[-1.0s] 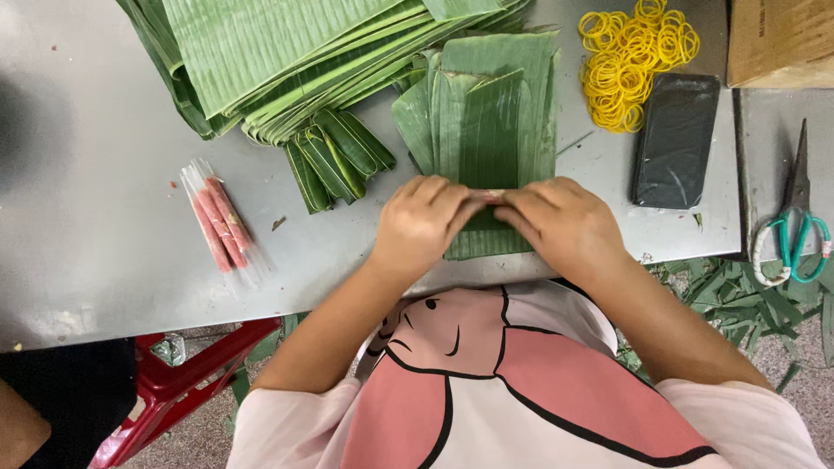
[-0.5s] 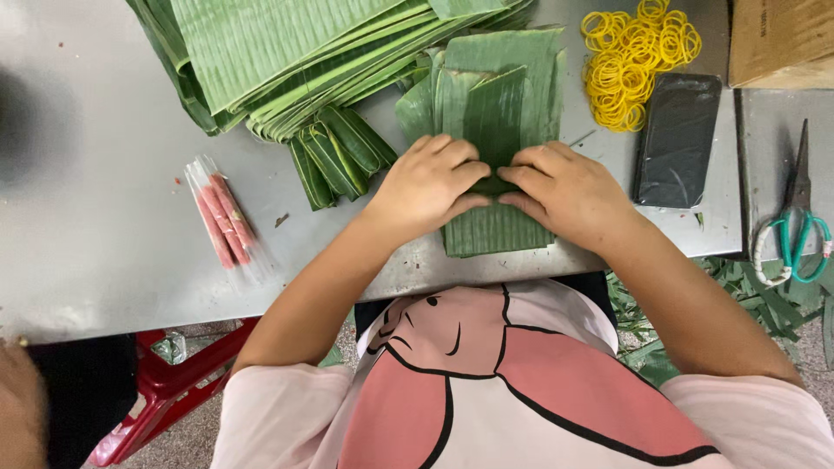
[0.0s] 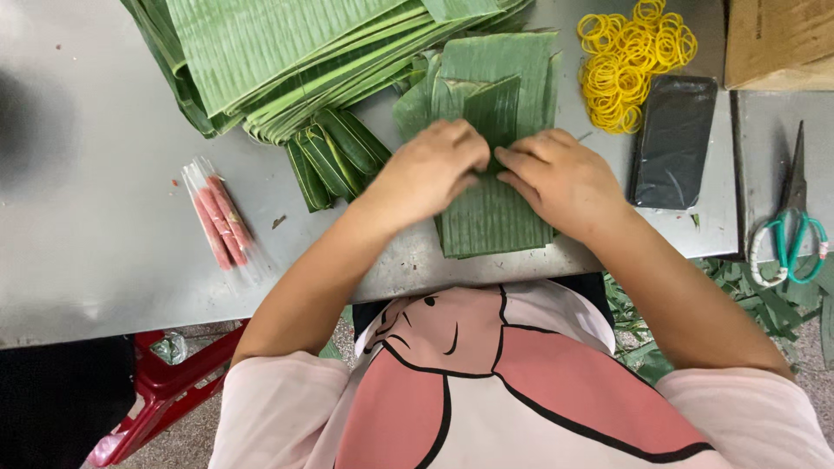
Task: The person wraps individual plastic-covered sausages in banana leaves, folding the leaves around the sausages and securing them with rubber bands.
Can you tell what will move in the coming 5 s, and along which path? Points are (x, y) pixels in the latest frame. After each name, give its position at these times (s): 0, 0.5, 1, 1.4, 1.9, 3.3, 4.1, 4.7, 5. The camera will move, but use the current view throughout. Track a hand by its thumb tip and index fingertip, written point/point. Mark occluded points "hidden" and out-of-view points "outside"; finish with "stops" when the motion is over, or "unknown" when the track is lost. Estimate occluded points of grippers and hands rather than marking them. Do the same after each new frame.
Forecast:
plastic-covered pink sausage: (481, 147) (477, 127) hidden hidden hidden hidden hidden hidden hidden
small dark banana leaf piece: (491, 124) (485, 113) (488, 177) (487, 166) (486, 153) hidden hidden hidden hidden
large banana leaf sheet: (499, 137) (499, 137) (499, 137) (499, 137) (499, 137) (492, 132) (505, 203) (487, 234) (493, 234)
left hand: (474, 178)/(475, 158) (475, 251)/(486, 210) (473, 220)/(468, 207) (478, 166)/(472, 154) (484, 160)/(476, 146) (498, 156)/(492, 112) (492, 249)/(489, 138) (483, 234)/(503, 174) (471, 223)/(522, 230)
right hand: (507, 178)/(501, 152) (504, 153)/(498, 123) (510, 235)/(498, 182) (499, 200)/(499, 174) (497, 174)/(495, 152) (519, 158)/(520, 104) (511, 253)/(511, 164) (486, 246)/(483, 210) (483, 237)/(482, 212)

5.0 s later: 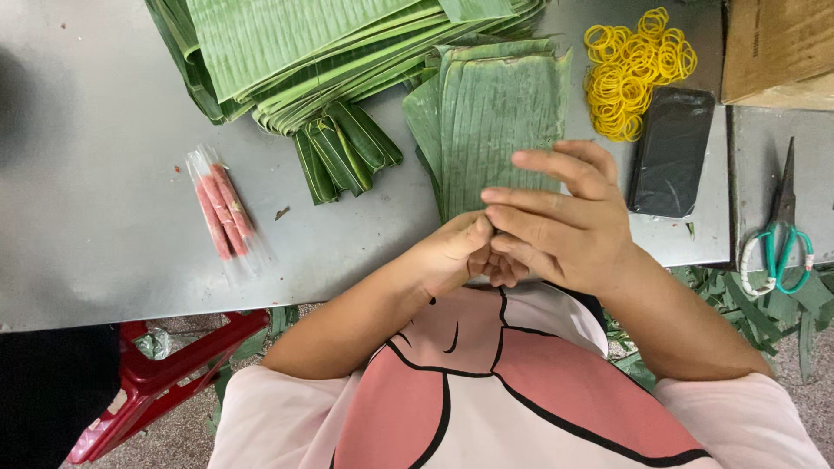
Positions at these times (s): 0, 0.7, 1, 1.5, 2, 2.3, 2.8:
large banana leaf sheet: (517, 233) (524, 234) (525, 223) (502, 213) (502, 237) (454, 176) (437, 196)
yellow rubber band: hidden hidden hidden hidden (535, 163) (471, 225) (440, 207)
left hand: (480, 225)/(526, 234) (502, 270)/(524, 188) (518, 264)/(521, 179) (503, 264)/(488, 160) (490, 284)/(490, 168) (468, 233)/(439, 121) (471, 222)/(386, 142)
right hand: (493, 239)/(494, 214) (536, 193)/(528, 189) (557, 170)/(534, 168) (667, 103)/(663, 93) (537, 176)/(526, 182) (486, 247)/(498, 245) (588, 202)/(515, 183)

